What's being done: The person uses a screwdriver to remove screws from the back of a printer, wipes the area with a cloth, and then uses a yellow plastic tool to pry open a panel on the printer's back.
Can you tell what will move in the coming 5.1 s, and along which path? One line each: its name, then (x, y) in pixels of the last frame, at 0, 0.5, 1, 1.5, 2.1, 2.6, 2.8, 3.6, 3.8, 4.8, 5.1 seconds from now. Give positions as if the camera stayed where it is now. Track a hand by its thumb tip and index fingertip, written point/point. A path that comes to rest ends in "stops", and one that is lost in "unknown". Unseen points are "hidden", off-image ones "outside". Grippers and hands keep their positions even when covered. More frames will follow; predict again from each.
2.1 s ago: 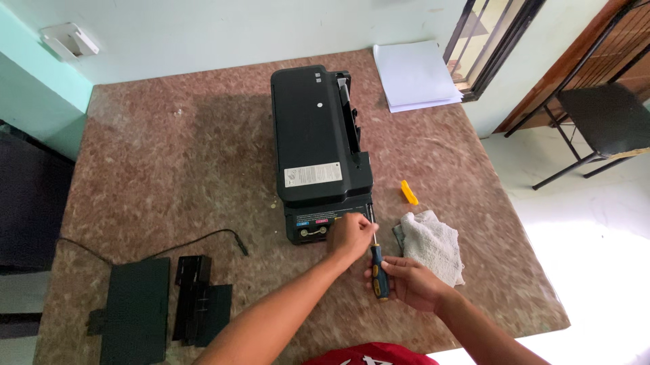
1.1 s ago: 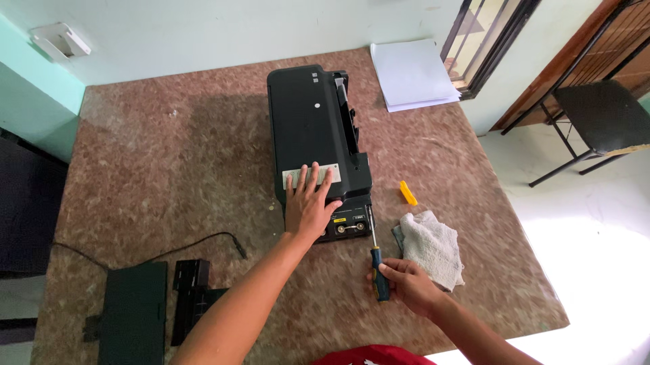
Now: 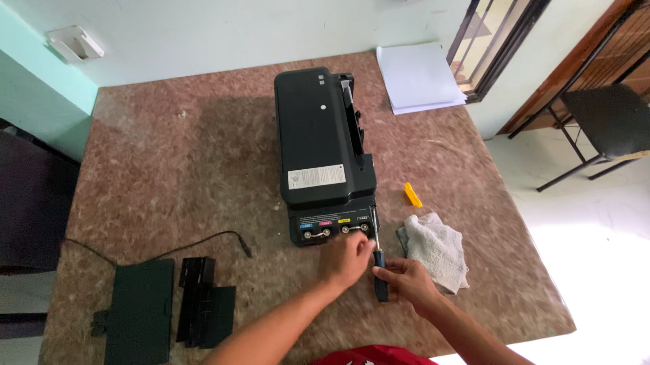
left hand: (372, 241)/(365, 244) (384, 249)/(376, 252) (382, 246)/(378, 251) (383, 247)/(378, 248) (380, 240)/(380, 247) (377, 237)/(379, 244) (381, 240)/(378, 245) (382, 239)/(383, 246) (379, 237)/(382, 241) (385, 240)/(385, 244) (379, 238)/(383, 240)
right hand: (376, 269)/(375, 268) (376, 270)/(379, 273) (380, 268)/(373, 274) (383, 265)/(373, 269) (382, 261)/(373, 265) (380, 266)/(370, 265) (379, 268)/(372, 268) (378, 275)/(376, 271) (383, 268)/(375, 269) (381, 266)/(376, 269) (388, 263)/(373, 265)

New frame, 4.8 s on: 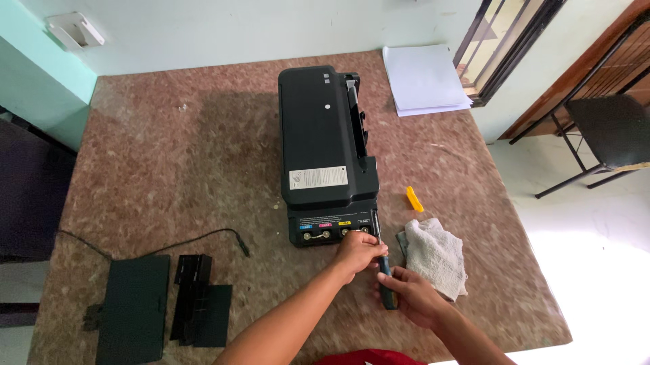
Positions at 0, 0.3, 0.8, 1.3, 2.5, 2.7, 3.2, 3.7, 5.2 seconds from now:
screwdriver with dark blue and yellow handle: (384, 267) (379, 265) (381, 267) (380, 267) (380, 267) (380, 267) (383, 272) (372, 269) (344, 274)
left hand: (385, 245)/(386, 249) (380, 243)/(383, 245) (382, 243)/(384, 249) (381, 245)/(382, 249) (381, 243)/(384, 247) (380, 244)/(383, 247) (384, 240)/(385, 244) (351, 206)/(355, 216) (249, 284)/(253, 273)
right hand: (381, 272)/(375, 275) (389, 270)/(373, 271) (383, 271)/(374, 272) (386, 272)/(378, 278) (385, 274)/(377, 276) (386, 275)/(377, 275) (390, 281)/(382, 281) (379, 280)/(373, 280) (351, 286)/(348, 286)

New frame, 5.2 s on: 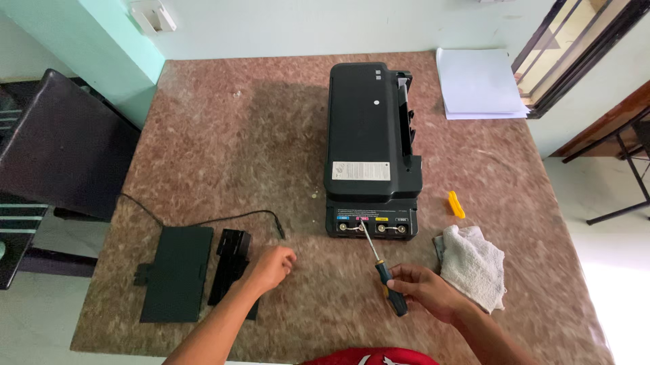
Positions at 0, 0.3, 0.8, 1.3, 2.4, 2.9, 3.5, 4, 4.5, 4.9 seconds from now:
screwdriver with dark blue and yellow handle: (383, 272) (383, 271) (380, 269) (347, 265) (330, 256) (329, 256) stops
left hand: (288, 269)/(292, 259) (284, 272)/(286, 261) (283, 274)/(285, 256) (327, 231)/(328, 235) stops
right hand: (389, 284)/(386, 284) (390, 284)/(385, 284) (385, 282)/(382, 282) (349, 275)/(349, 278) (332, 263)/(331, 265) (329, 263)/(330, 265) (327, 267)/(323, 269) (320, 268)/(324, 273) stops

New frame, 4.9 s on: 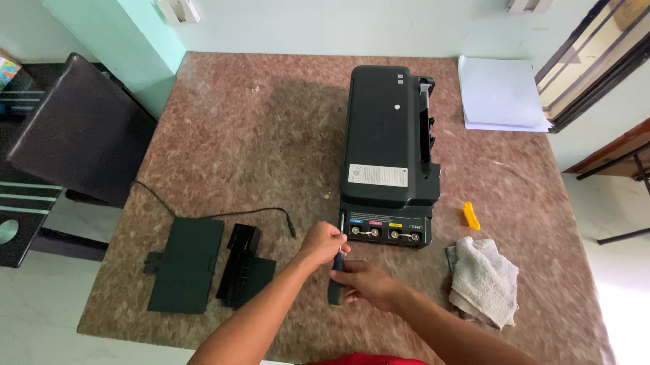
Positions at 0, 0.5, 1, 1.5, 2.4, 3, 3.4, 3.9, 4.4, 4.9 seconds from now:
screwdriver with dark blue and yellow handle: (337, 264) (337, 265) (337, 264) (334, 264) (337, 265) (338, 266) (339, 268) (341, 275) (342, 280) (350, 275)
left hand: (344, 237)/(344, 245) (345, 237)/(342, 246) (346, 237)/(344, 246) (342, 232)/(346, 242) (345, 233)/(348, 241) (343, 232)/(347, 242) (343, 236)/(348, 245) (335, 220)/(340, 233) (327, 217)/(330, 219) (309, 254)/(304, 255)
right hand: (333, 275)/(333, 278) (334, 276)/(337, 281) (331, 278)/(334, 281) (336, 279)/(333, 281) (332, 282)/(331, 284) (336, 286)/(338, 288) (339, 290)/(340, 289) (342, 300)/(344, 298) (348, 309)/(348, 303) (355, 303)/(356, 299)

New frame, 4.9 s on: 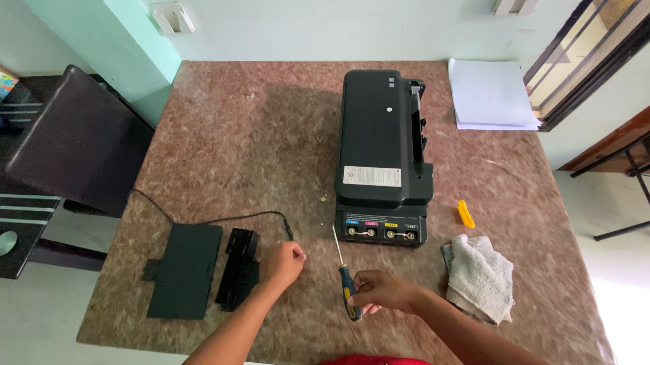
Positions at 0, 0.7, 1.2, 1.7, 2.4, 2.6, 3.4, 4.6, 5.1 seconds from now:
screwdriver with dark blue and yellow handle: (344, 275) (351, 280) (397, 269) (512, 241) (527, 246) stops
white cloth: (479, 278) (479, 278) (479, 278) (479, 278) (479, 278) (479, 278) (424, 228) (393, 229) (416, 229)
left hand: (305, 256)/(301, 258) (299, 269)/(292, 273) (333, 243)/(328, 243) (347, 236)/(342, 228) (353, 220)/(331, 211) (357, 221)/(332, 213) (355, 221)/(333, 213) (348, 219)/(346, 212) (350, 221)/(336, 213)
right hand: (351, 302)/(352, 298) (357, 305)/(358, 300) (403, 288)/(402, 284) (510, 264)/(509, 263) (518, 264)/(544, 260) (493, 262)/(512, 252) (418, 239)/(412, 215) (370, 241)/(364, 219) (414, 239)/(413, 214)

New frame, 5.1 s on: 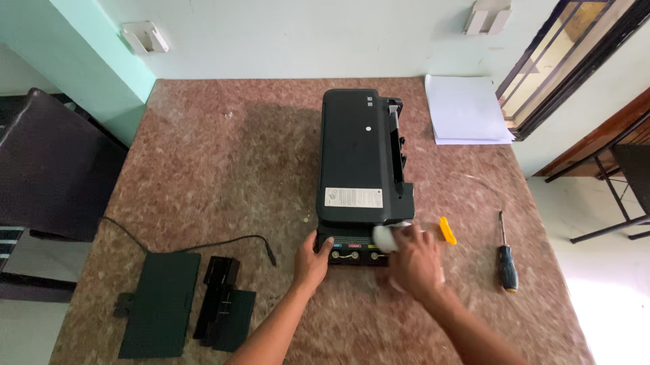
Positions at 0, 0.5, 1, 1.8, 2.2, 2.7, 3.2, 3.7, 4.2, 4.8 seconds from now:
white cloth: (398, 245) (407, 247) (407, 248) (365, 246) (343, 264) (341, 264) (332, 270) (328, 272) (317, 273) (317, 275)
left hand: (332, 238)/(318, 229) (333, 238)/(316, 230) (332, 238)/(317, 230) (319, 237)/(322, 236) (324, 244)/(320, 228) (333, 251)/(322, 230) (318, 254)/(323, 235) (313, 261)/(320, 238) (305, 265)/(317, 241) (306, 267)/(320, 239)
right hand: (397, 255)/(394, 229) (411, 254)/(394, 225) (404, 257)/(389, 225) (342, 265)/(342, 234) (330, 258)/(331, 229) (408, 260)/(405, 238) (409, 269)/(406, 240) (406, 270)/(405, 238) stops

